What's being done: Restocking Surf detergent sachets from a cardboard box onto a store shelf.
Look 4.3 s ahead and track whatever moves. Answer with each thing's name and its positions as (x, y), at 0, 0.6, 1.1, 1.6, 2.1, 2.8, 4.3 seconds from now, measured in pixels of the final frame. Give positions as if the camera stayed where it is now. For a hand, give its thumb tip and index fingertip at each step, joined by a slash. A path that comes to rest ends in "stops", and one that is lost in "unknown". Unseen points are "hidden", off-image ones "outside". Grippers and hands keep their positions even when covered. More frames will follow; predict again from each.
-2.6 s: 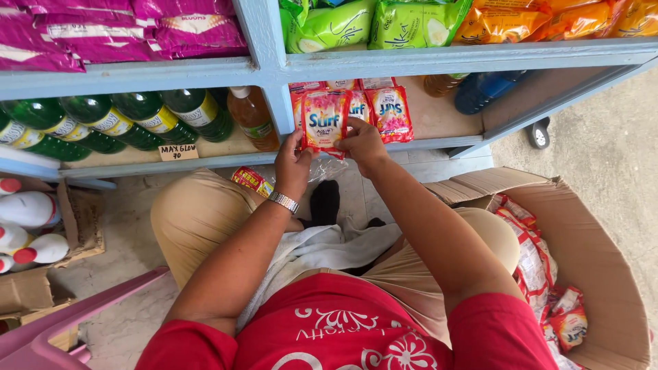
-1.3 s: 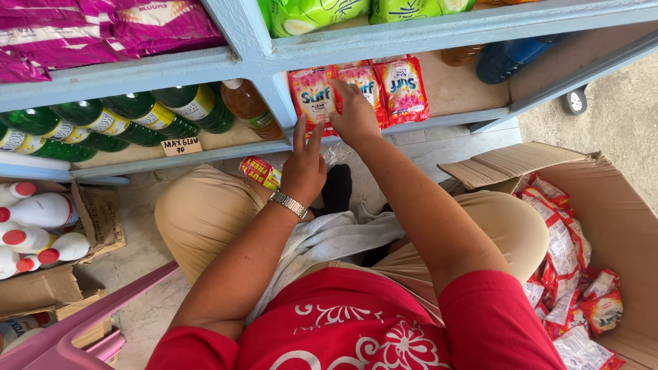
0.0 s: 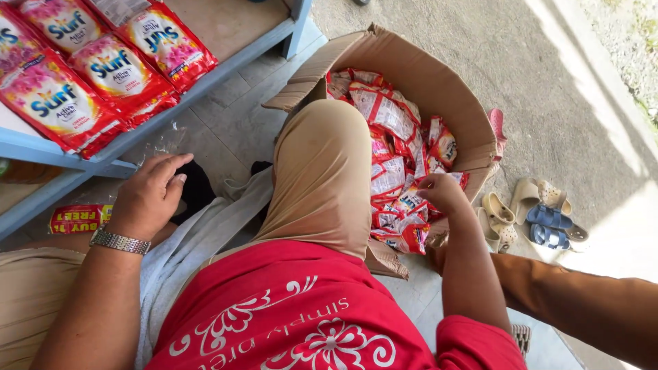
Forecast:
red Surf detergent sachet strip: (413, 198) (417, 213) (482, 86) (155, 178) (140, 161) (165, 162) (150, 191)
left hand: (182, 179)/(187, 156) (187, 179)/(197, 160) (192, 166)/(199, 149) (144, 208)/(149, 141) (115, 196)/(79, 127) (144, 187)/(109, 144) (138, 197)/(118, 181)
right hand: (418, 194)/(421, 186) (437, 214)/(441, 203) (526, 96)/(548, 84) (164, 181)/(162, 158) (176, 180)/(157, 159) (179, 165)/(151, 134) (166, 180)/(152, 174)

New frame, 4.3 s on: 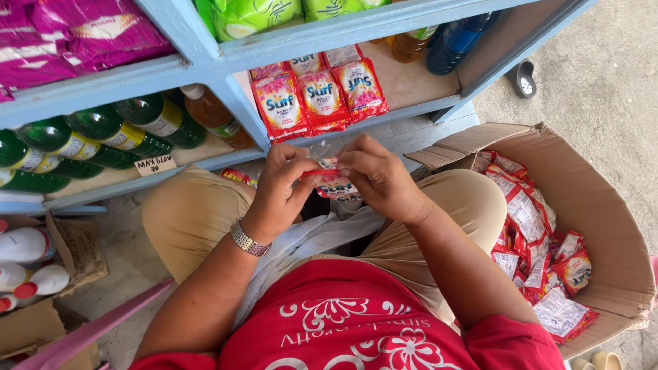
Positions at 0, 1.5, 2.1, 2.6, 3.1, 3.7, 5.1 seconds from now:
red Surf detergent sachet strip: (331, 177) (73, 266) (93, 262) (110, 227) (333, 219) (436, 182) (385, 147)
light grey towel: (314, 236) (366, 234) (361, 206) (398, 228) (426, 260) (465, 248) (406, 225)
left hand: (319, 177)/(317, 161) outside outside/(10, 231) (17, 206)/(29, 189) (306, 185)/(292, 163) (439, 140)/(439, 139) (378, 114)/(378, 105)
right hand: (345, 173)/(341, 165) (422, 100)/(442, 88) (280, 244)/(272, 239) (272, 254)/(260, 249) (253, 299)/(234, 283) (314, 299)/(301, 287) (374, 173)/(364, 143)

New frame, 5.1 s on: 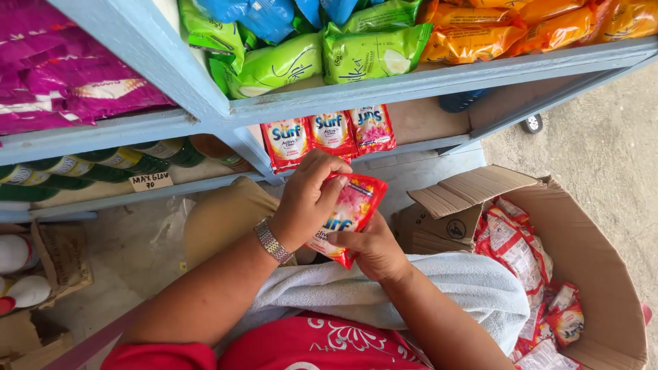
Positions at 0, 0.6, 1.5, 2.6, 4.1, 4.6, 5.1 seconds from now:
red Surf detergent sachet strip: (347, 214) (333, 205) (340, 212) (375, 253) (360, 227) (354, 207) (350, 179)
left hand: (342, 179)/(343, 171) (320, 178)/(339, 149) (321, 193)/(331, 183) (348, 255)/(367, 252) (354, 217)/(350, 178) (343, 205)/(339, 171) (341, 187)/(342, 160)
right hand: (333, 241)/(330, 201) (366, 211)/(368, 158) (350, 223)/(344, 204) (408, 219)/(366, 211) (381, 204)/(368, 194) (364, 210)/(362, 188) (355, 189)/(369, 149)

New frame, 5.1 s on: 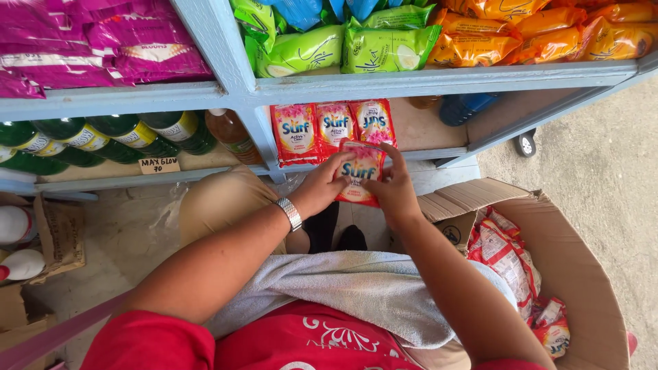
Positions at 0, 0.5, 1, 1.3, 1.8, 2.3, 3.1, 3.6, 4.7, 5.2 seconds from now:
red Surf detergent sachet strip: (360, 173) (345, 142) (344, 132) (345, 130) (345, 125) (347, 124) (335, 126) stops
red Surf detergent sachet strip: hidden hidden hidden hidden hidden hidden hidden hidden (562, 304) (603, 308)
left hand: (350, 181)/(353, 155) (335, 156)/(335, 123) (329, 148)/(330, 118) (325, 144)/(331, 119) (325, 139)/(329, 116) (329, 139)/(331, 121) (336, 165)/(338, 143) (339, 163)/(350, 147) (358, 196)/(374, 183) (360, 200)/(375, 188)
right hand: (363, 184)/(379, 147) (358, 158)/(351, 125) (357, 146)/(349, 115) (358, 145)/(350, 114) (356, 142)/(350, 112) (360, 134)/(351, 111) (343, 122)/(329, 101) (404, 137)/(400, 115) (546, 318)/(565, 317) (656, 324)/(656, 326)

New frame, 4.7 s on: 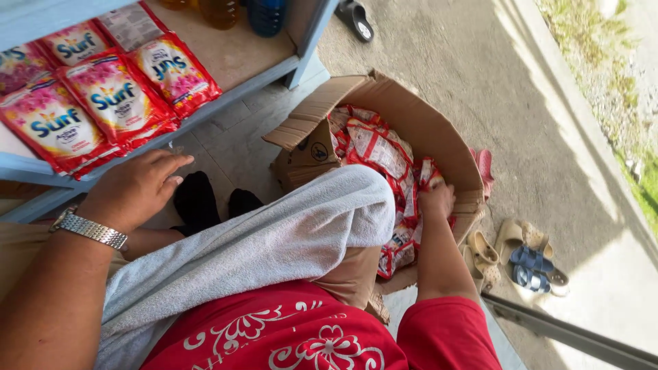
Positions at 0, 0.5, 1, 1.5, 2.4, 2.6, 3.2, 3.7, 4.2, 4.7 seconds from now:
red Surf detergent sachet strip: (429, 177) (448, 168) (345, 119) (152, 236) (202, 177) (156, 183) (195, 238) (209, 159) (160, 204) (143, 192)
left hand: (178, 182)/(189, 159) (177, 187)/(188, 166) (188, 195)/(186, 153) (182, 234)/(178, 212) (120, 217)/(108, 191) (86, 219)/(85, 199) (136, 320)/(147, 300) (127, 257)/(131, 214) (140, 234)/(150, 194) (124, 224)/(123, 191)
right hand: (422, 194)/(434, 185) (482, 162)/(482, 163) (411, 79)/(399, 93) (152, 261)/(137, 235) (224, 184)/(211, 165) (229, 163)/(218, 162) (249, 148)/(230, 152) (246, 113)/(212, 109) (174, 150)/(151, 155) (205, 195)/(164, 243)

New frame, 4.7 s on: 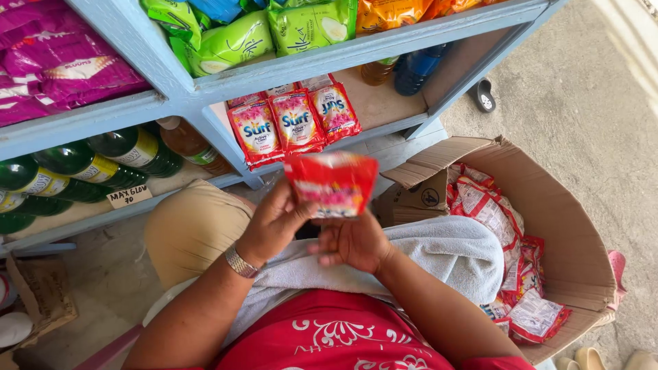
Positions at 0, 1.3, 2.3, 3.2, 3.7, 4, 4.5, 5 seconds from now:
red Surf detergent sachet strip: (331, 186) (357, 214) (337, 219) (346, 148) (348, 123) (344, 125) (338, 129) (331, 131)
left hand: (314, 204)/(318, 182) (329, 222)/(327, 202) (329, 218)/(320, 196) (335, 172)/(338, 142) (337, 140)/(338, 114) (334, 140)/(334, 115) (325, 144)/(326, 122) (314, 129)/(318, 107)
right hand: (352, 203)/(314, 232) (360, 206)/(359, 195) (337, 234)/(340, 206) (361, 173)/(351, 143) (359, 136)/(351, 110) (355, 134)/(344, 111) (353, 137)/(353, 105) (340, 124)/(337, 107)

